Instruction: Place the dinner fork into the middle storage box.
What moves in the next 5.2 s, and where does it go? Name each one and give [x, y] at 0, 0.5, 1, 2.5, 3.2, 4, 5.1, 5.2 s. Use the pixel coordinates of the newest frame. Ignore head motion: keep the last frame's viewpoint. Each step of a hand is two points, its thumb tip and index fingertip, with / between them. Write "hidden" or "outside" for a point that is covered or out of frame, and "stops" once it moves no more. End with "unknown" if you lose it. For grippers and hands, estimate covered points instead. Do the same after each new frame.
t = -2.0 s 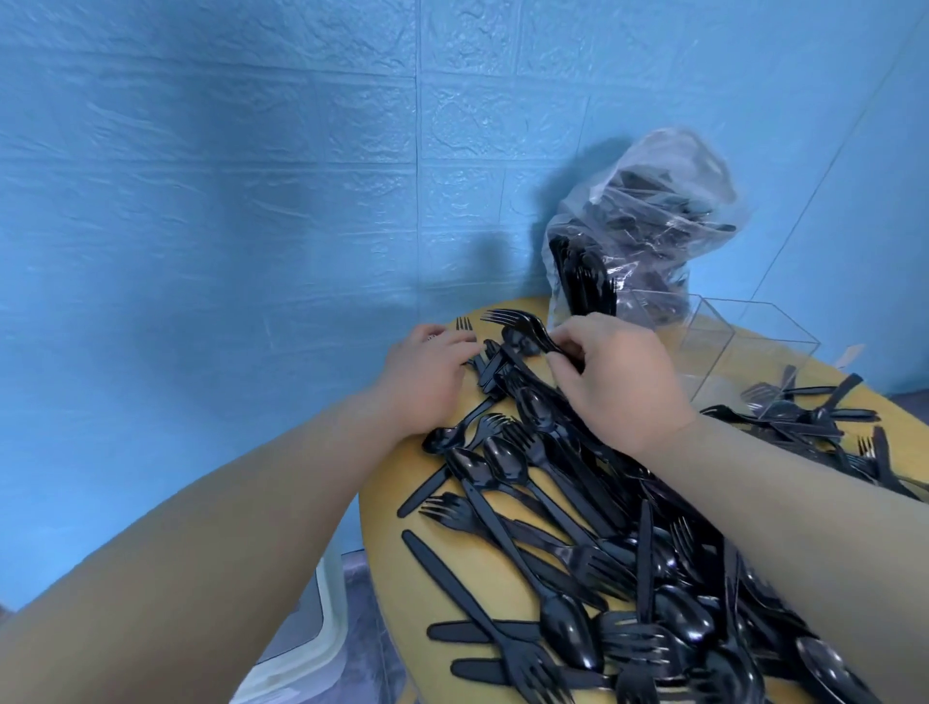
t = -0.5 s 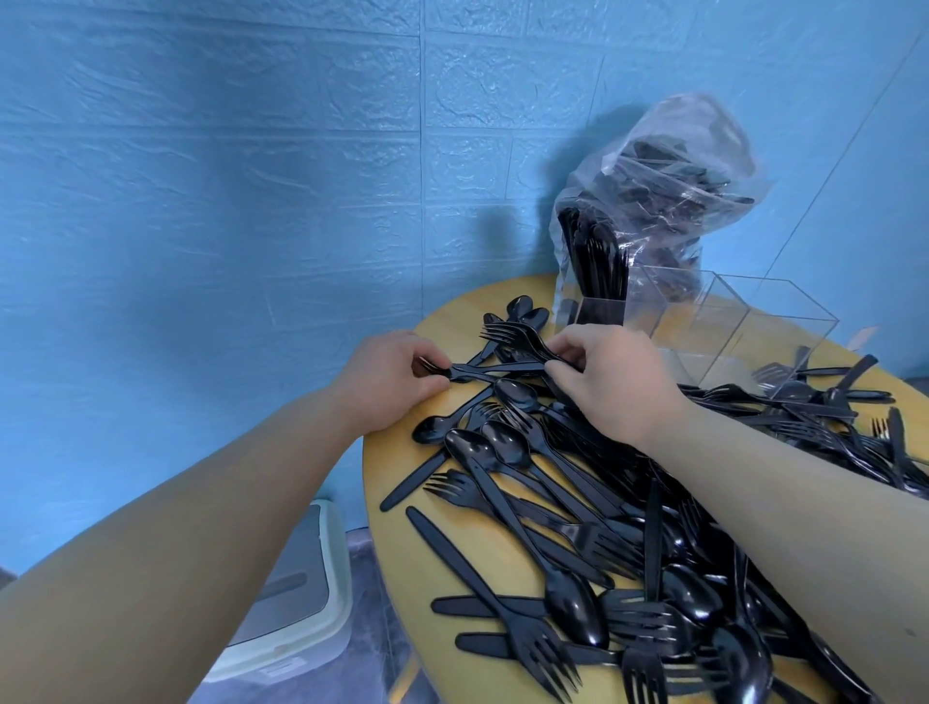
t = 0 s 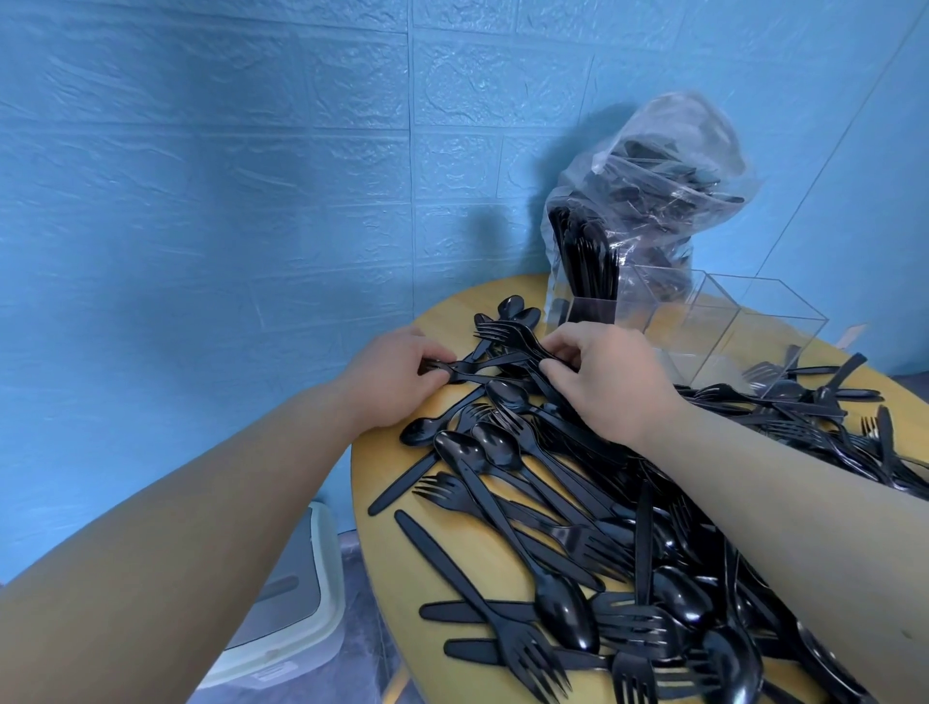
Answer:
bunch of black plastic forks: [523, 338] [537, 310] [650, 312] [799, 356] [853, 277] [707, 326] [713, 334] [713, 334]
black plastic fork: [472, 375] [509, 355] [615, 291] hidden hidden hidden hidden hidden
left hand: [450, 367]/[457, 352] [458, 325]/[463, 322] [632, 304]/[635, 303] [798, 381]/[731, 407] [788, 317]/[783, 305] [631, 309]/[682, 290] [686, 688]/[641, 621] outside/[652, 697]
right hand: [543, 355]/[535, 346] [558, 327]/[550, 312] [690, 330]/[634, 327] [886, 333]/[833, 285] outside [736, 307]/[704, 292] [816, 638]/[784, 606] [801, 683]/[772, 654]

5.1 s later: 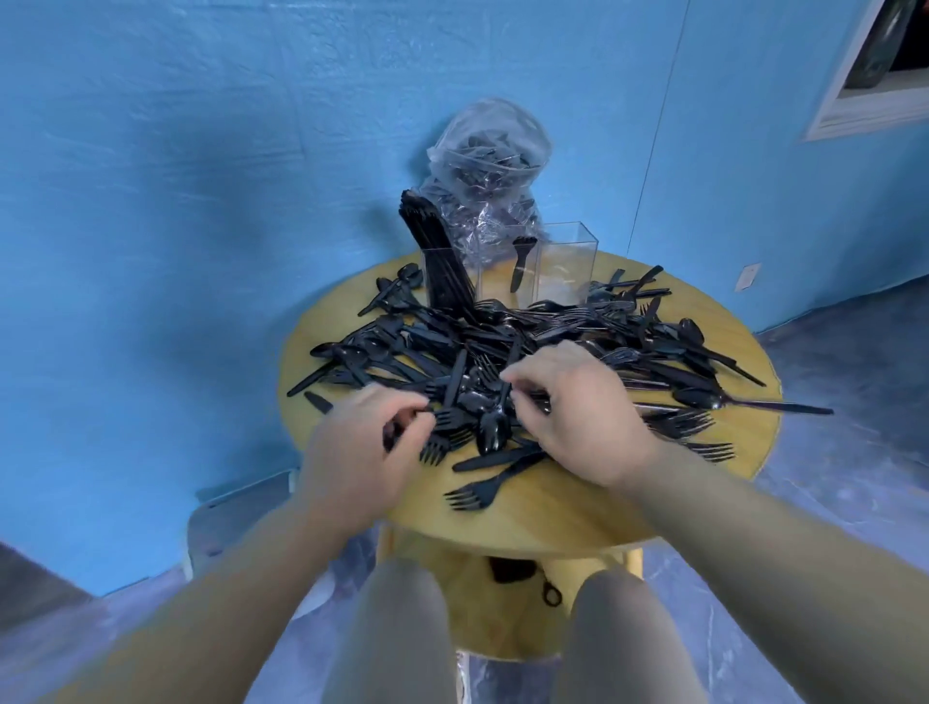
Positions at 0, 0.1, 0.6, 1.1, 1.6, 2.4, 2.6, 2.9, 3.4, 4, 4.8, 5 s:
black plastic fork: [508, 473] [508, 473] [492, 484] [495, 418] [502, 397] [460, 358] [458, 338] [454, 295] [435, 284] [449, 257] [435, 268] [439, 284]
black plastic fork: [447, 406] [447, 406] [447, 406] [447, 406] [436, 428] [420, 377] [417, 356] [399, 324] [408, 301] [436, 324] hidden hidden
left hand: [433, 416]/[428, 403] [455, 468]/[434, 440] [479, 503]/[463, 486] [455, 472]/[418, 439] [425, 443]/[418, 437] [401, 383]/[399, 376] [395, 362]/[397, 353] [371, 320]/[379, 314] [392, 284]/[392, 285] [400, 273]/[404, 270] [424, 285]/[439, 255] [429, 300]/[433, 327]
right hand: [517, 392]/[503, 380] [513, 418]/[500, 408] [518, 470]/[495, 469] [490, 428]/[488, 420] [498, 403]/[496, 390] [456, 376]/[480, 372] [465, 358]/[479, 355] [450, 306]/[450, 299] [437, 293]/[438, 308] [464, 261]/[455, 280] [443, 275]/[445, 282] [453, 274]/[455, 274]

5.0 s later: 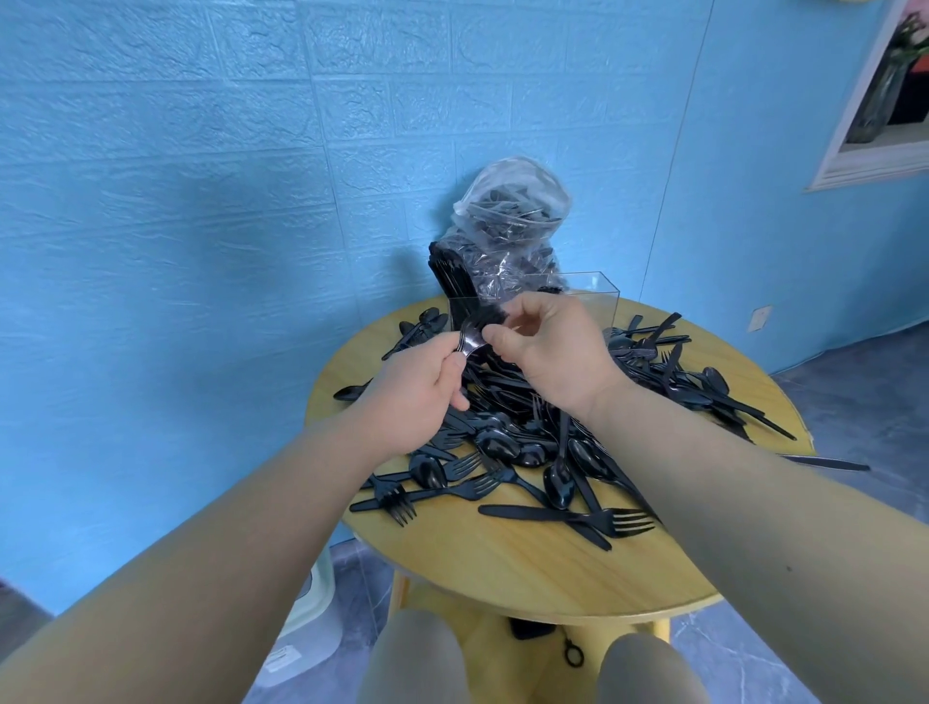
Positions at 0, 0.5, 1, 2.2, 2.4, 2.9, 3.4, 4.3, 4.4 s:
black plastic fork: [472, 337] [537, 293] [524, 289] [516, 309] stops
bunch of black plastic forks: [389, 495] [389, 495] [389, 495] [389, 495] [389, 495] [423, 478] [430, 482] [453, 483] [453, 481]
left hand: [462, 352]/[465, 378] [526, 300]/[532, 308] [514, 306]/[516, 261] [373, 498]/[386, 475] [396, 490]/[411, 466] [420, 477]/[427, 439] [420, 477]/[431, 468] [431, 478]/[447, 480] [434, 478]/[448, 480]
right hand: [486, 327]/[488, 327] [563, 287]/[551, 279] [546, 265]/[534, 271] [498, 473]/[484, 449] [492, 474]/[483, 449] [481, 484]/[483, 446] [468, 475]/[490, 462] [492, 475]/[495, 470] [495, 472]/[497, 472]

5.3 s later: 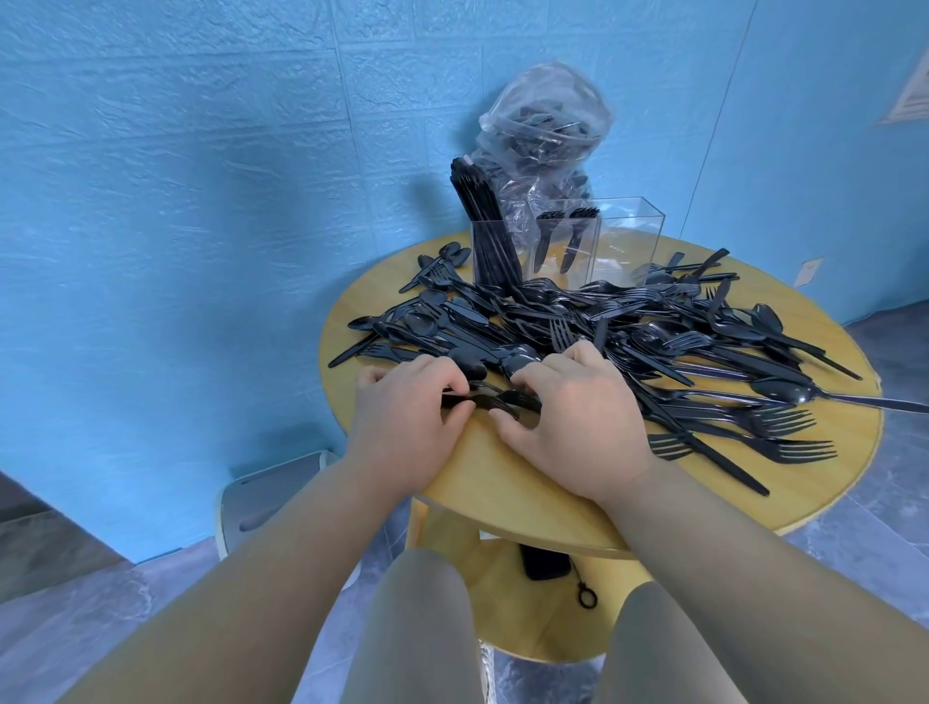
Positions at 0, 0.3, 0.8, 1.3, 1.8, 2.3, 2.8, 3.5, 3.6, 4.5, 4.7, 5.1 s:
bunch of black plastic forks: [479, 401] [479, 397] [479, 397] [486, 377] [473, 339] [463, 296] [505, 247] [514, 265] [513, 262] [526, 289] [513, 296] [583, 153]
black plastic fork: hidden hidden hidden hidden hidden [532, 280] [545, 299] hidden hidden hidden hidden hidden
left hand: [467, 392]/[465, 391] [472, 398]/[477, 373] [473, 401]/[482, 373] [464, 381]/[468, 375] [446, 360]/[455, 331] [438, 311]/[452, 290] [483, 259]/[490, 250] [492, 270]/[496, 250] [494, 266]/[496, 246] [446, 331]/[454, 305] [464, 311]/[469, 278] [543, 173]/[554, 138]
right hand: [493, 406]/[518, 396] [512, 410]/[519, 401] [512, 414]/[519, 401] [537, 383]/[544, 386] [571, 314]/[549, 287] [563, 267]/[542, 275] [588, 225]/[576, 226] [562, 251]/[541, 225] [562, 251]/[539, 222] [606, 259]/[585, 255] [586, 266]/[565, 257] [661, 95]/[641, 85]

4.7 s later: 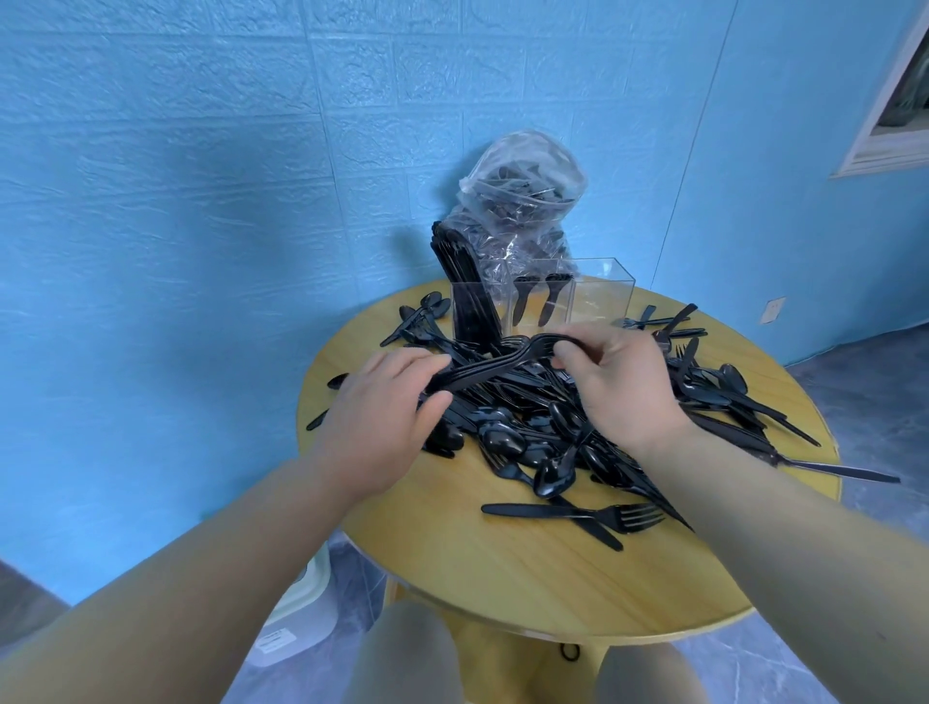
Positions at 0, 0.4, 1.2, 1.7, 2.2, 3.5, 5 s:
bunch of black plastic forks: [491, 366] [556, 233] [522, 286] stops
black plastic fork: [573, 514] [573, 514] [573, 514] [573, 514] [573, 514] [497, 482] [413, 467]
black plastic fork: [555, 499] [555, 499] [555, 499] [555, 499] [555, 499] [555, 499] [478, 478]
left hand: [443, 383]/[448, 347] [519, 250]/[529, 216] [521, 292]/[527, 254] [522, 289]/[529, 256] [506, 450]/[508, 446] [534, 514]/[477, 476] [371, 462]/[401, 458]
right hand: [560, 340]/[540, 330] [625, 191]/[607, 180] [524, 287]/[518, 261] [549, 288]/[546, 254] [593, 426]/[576, 412] [557, 491]/[559, 492] [504, 467]/[509, 452]

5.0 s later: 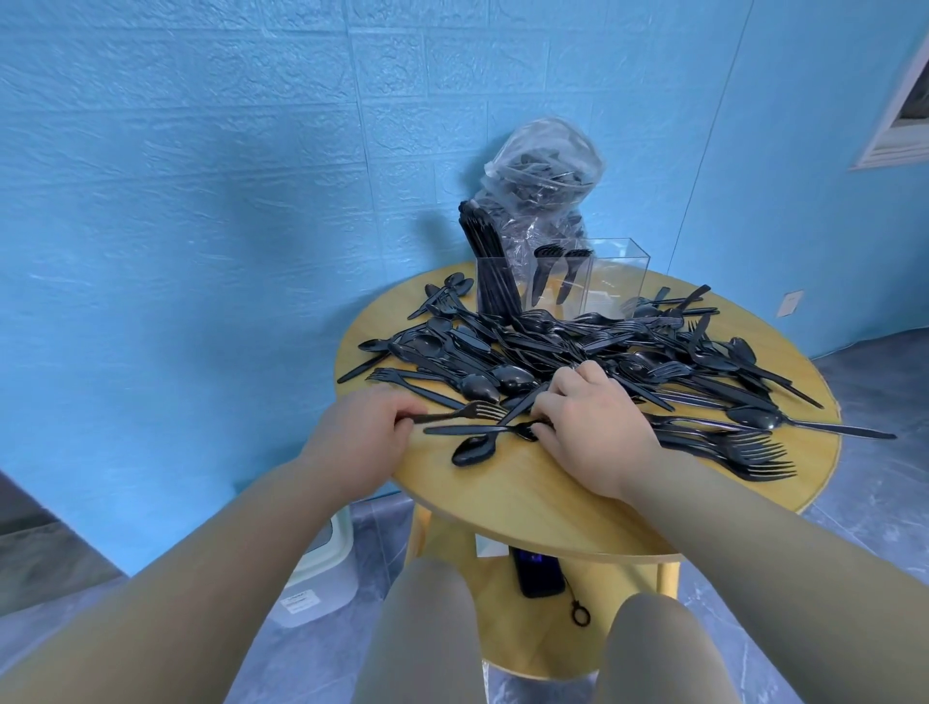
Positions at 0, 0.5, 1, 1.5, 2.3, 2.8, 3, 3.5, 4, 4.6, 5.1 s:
black plastic fork: [443, 415] [454, 384] [483, 417] [478, 435] [323, 360] [332, 298] [403, 267] [552, 276] [561, 268] [609, 199] [554, 251]
black plastic fork: [414, 377] [414, 377] [414, 377] [414, 377] [378, 371] [390, 289] [464, 291] [571, 264] hidden hidden hidden
left hand: [406, 409]/[432, 409] [410, 388]/[433, 377] [441, 421]/[465, 410] [441, 425]/[465, 426] [291, 377]/[303, 384] [301, 319]/[320, 335] [370, 287]/[382, 305] [517, 277]/[511, 310] [531, 269]/[511, 294] [560, 247]/[563, 199] [545, 250]/[561, 235]
right hand: [526, 417]/[529, 407] [528, 415]/[533, 410] [520, 418]/[538, 420] [520, 418]/[517, 405] [375, 365]/[384, 357] [403, 284]/[391, 279] [470, 238]/[468, 241] [613, 255]/[613, 251] [611, 258]/[593, 238] [645, 189]/[631, 184] [565, 256]/[562, 237]

